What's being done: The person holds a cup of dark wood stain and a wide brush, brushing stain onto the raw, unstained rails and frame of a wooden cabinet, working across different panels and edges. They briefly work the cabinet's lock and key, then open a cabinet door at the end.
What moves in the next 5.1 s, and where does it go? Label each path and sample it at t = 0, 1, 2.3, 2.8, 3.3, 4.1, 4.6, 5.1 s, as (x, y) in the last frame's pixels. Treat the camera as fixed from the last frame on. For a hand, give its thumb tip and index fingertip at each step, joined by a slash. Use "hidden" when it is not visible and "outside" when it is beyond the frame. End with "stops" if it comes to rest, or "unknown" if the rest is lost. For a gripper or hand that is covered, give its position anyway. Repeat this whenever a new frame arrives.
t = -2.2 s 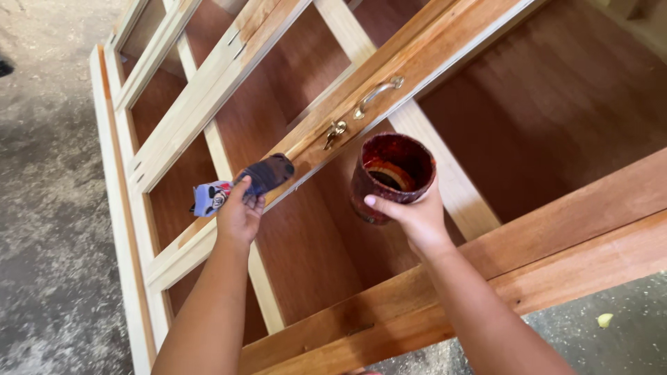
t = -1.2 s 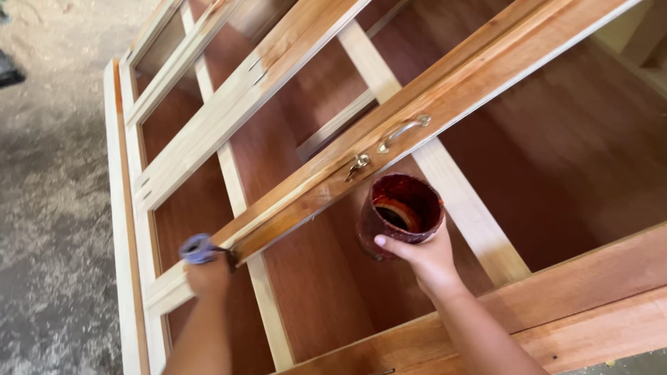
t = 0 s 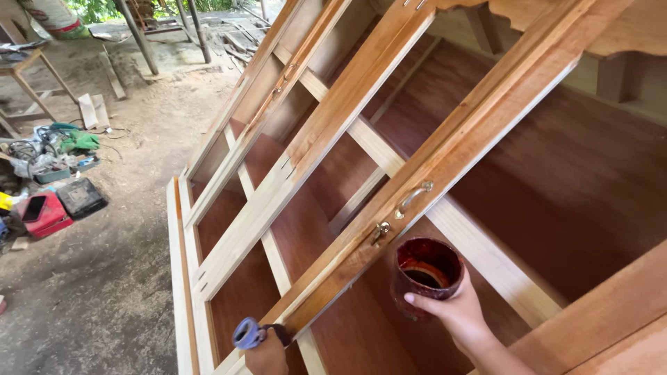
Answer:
dark red stain cup: (426, 275) (441, 282) (467, 268) (464, 271) (466, 270) (483, 268) (516, 240) (539, 249)
blue cartoon sock used as stain brush: (260, 333) (273, 306) (405, 192) (407, 183) (391, 199) (422, 136) (406, 155) (497, 68)
left hand: (273, 327)/(266, 329) (286, 305)/(275, 315) (421, 193)/(416, 176) (420, 189)/(418, 172) (401, 203)/(397, 198) (439, 146)/(424, 146) (422, 149)/(411, 146) (525, 43)/(504, 46)
right hand: (409, 297)/(431, 254) (423, 309)/(445, 259) (441, 288)/(475, 250) (438, 291)/(473, 253) (442, 289)/(475, 253) (461, 287)/(486, 244) (491, 253)/(524, 217) (512, 264)/(549, 223)

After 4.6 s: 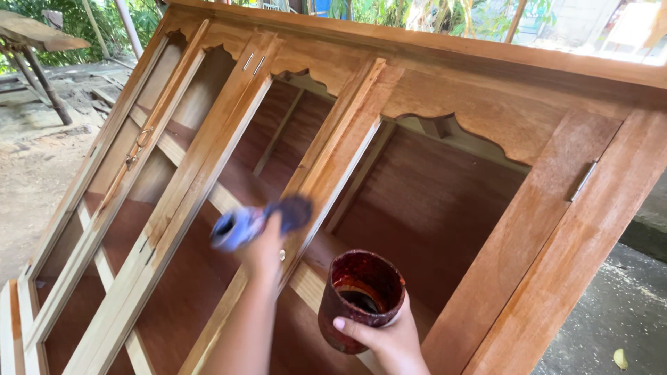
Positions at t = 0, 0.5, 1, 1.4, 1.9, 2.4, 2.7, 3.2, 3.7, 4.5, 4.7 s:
dark red stain cup: (362, 298) (380, 304) (376, 301) (363, 315) (378, 289) (380, 279) (373, 296) (337, 323) (303, 372) outside outside
blue cartoon sock used as stain brush: (261, 222) (318, 132) (301, 164) (250, 248) (309, 148) (347, 89) (290, 186) (251, 241) (290, 342) (180, 353) outside
left hand: (275, 213)/(265, 211) (332, 111)/(320, 112) (315, 153)/(303, 155) (266, 242)/(254, 247) (331, 150)/(320, 153) (364, 83)/(353, 84) (306, 183)/(297, 178) (270, 244)/(269, 224) (297, 368)/(279, 352) (184, 349)/(185, 344) outside
right hand: (338, 322)/(368, 270) (355, 331)/(387, 273) (353, 329)/(373, 265) (341, 344)/(367, 282) (357, 317)/(381, 257) (368, 305)/(389, 249) (352, 323)/(375, 261) (318, 350)/(337, 287) outside/(277, 324) outside/(243, 337) outside

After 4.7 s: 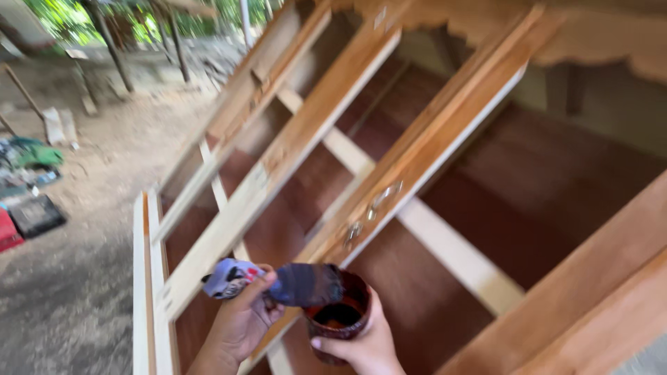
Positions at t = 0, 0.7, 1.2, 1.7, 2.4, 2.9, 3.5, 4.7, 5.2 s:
dark red stain cup: (340, 316) outside outside outside outside outside outside outside outside
blue cartoon sock used as stain brush: (273, 282) outside (252, 352) (275, 332) (277, 338) outside (254, 371) (278, 364) (317, 294)
left hand: (268, 276)/(270, 272) outside (252, 350)/(253, 339) (282, 335)/(274, 325) (287, 332)/(276, 332) outside (262, 361)/(259, 364) (286, 352)/(280, 356) (330, 294)/(320, 290)
right hand: (315, 344)/(344, 281) outside outside outside outside outside outside outside outside/(389, 361)

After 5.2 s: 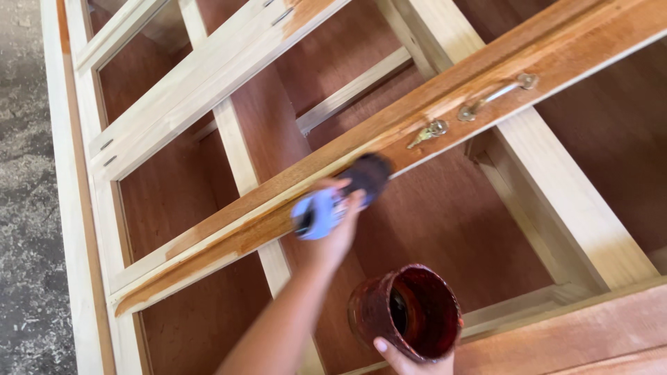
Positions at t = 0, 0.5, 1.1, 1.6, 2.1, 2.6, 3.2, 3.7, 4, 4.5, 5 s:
dark red stain cup: (406, 312) (397, 309) (349, 312) (329, 325) (359, 335) (346, 335) (345, 318) (270, 349) (256, 360) outside outside
blue cartoon sock used as stain brush: (340, 196) (289, 195) (243, 244) (144, 302) (270, 255) (246, 234) (371, 162) (199, 286) (138, 326) (213, 300) (114, 334)
left hand: (357, 199)/(345, 191) (299, 199)/(292, 183) (256, 245)/(248, 233) (160, 295)/(148, 289) (283, 274)/(282, 249) (257, 236)/(250, 233) (380, 174)/(386, 161) (200, 301)/(208, 275) (138, 339)/(144, 316) (215, 322)/(219, 297) (128, 344)/(131, 323)
right hand: (379, 343)/(417, 287) (371, 339)/(406, 278) (330, 351)/(357, 295) (311, 365)/(335, 309) (337, 371)/(365, 314) (319, 369)/(354, 303) (318, 358)/(354, 298) outside/(278, 332) outside/(262, 343) outside/(270, 349) outside/(266, 363)

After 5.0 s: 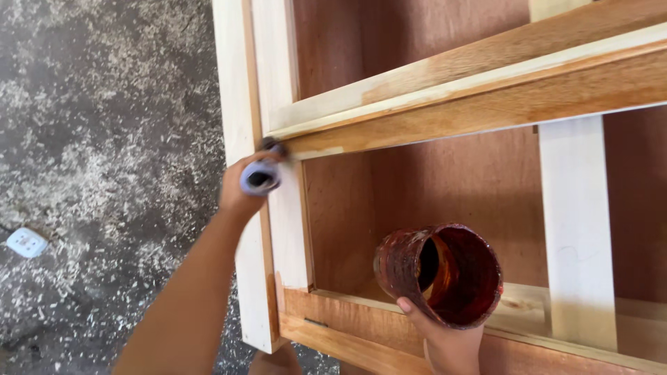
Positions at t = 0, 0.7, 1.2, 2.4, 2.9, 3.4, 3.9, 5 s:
dark red stain cup: (439, 275) (435, 273) (437, 275) (495, 305) (503, 290) (467, 280) (427, 270) (445, 274)
blue cartoon sock used as stain brush: (264, 169) (253, 163) (268, 158) (508, 111) (356, 136) (265, 189) (274, 163) (366, 154)
left hand: (275, 184)/(280, 163) (272, 163)/(276, 155) (283, 157)/(282, 149) (557, 119)/(552, 89) (376, 144)/(367, 128) (270, 203)/(275, 180) (274, 172)/(282, 157) (376, 181)/(383, 153)
right hand: (401, 299)/(442, 260) (397, 298)/(436, 258) (399, 305)/(438, 265) (447, 330)/(513, 280) (455, 317)/(520, 273) (427, 307)/(482, 259) (391, 299)/(441, 250) (406, 302)/(445, 258)

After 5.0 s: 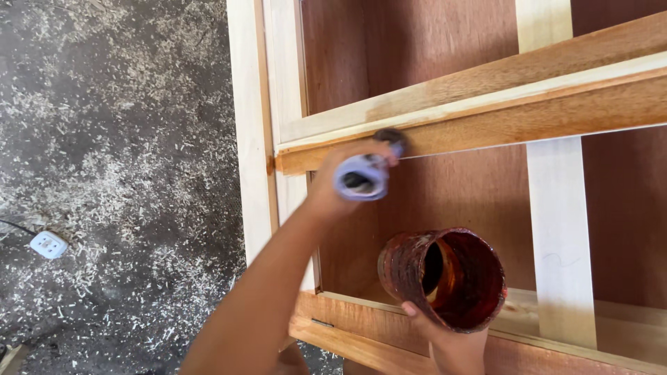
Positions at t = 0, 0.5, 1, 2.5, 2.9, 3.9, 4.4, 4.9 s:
dark red stain cup: (443, 278) (444, 285) (507, 313) outside outside outside outside outside
blue cartoon sock used as stain brush: (370, 167) (273, 167) (540, 117) outside (511, 66) outside outside outside
left hand: (380, 192)/(386, 166) (277, 171)/(286, 161) (549, 126)/(573, 114) outside (553, 72)/(549, 41) outside outside outside
right hand: (406, 304)/(443, 264) (407, 313)/(445, 276) (458, 326)/(534, 271) outside outside outside outside outside

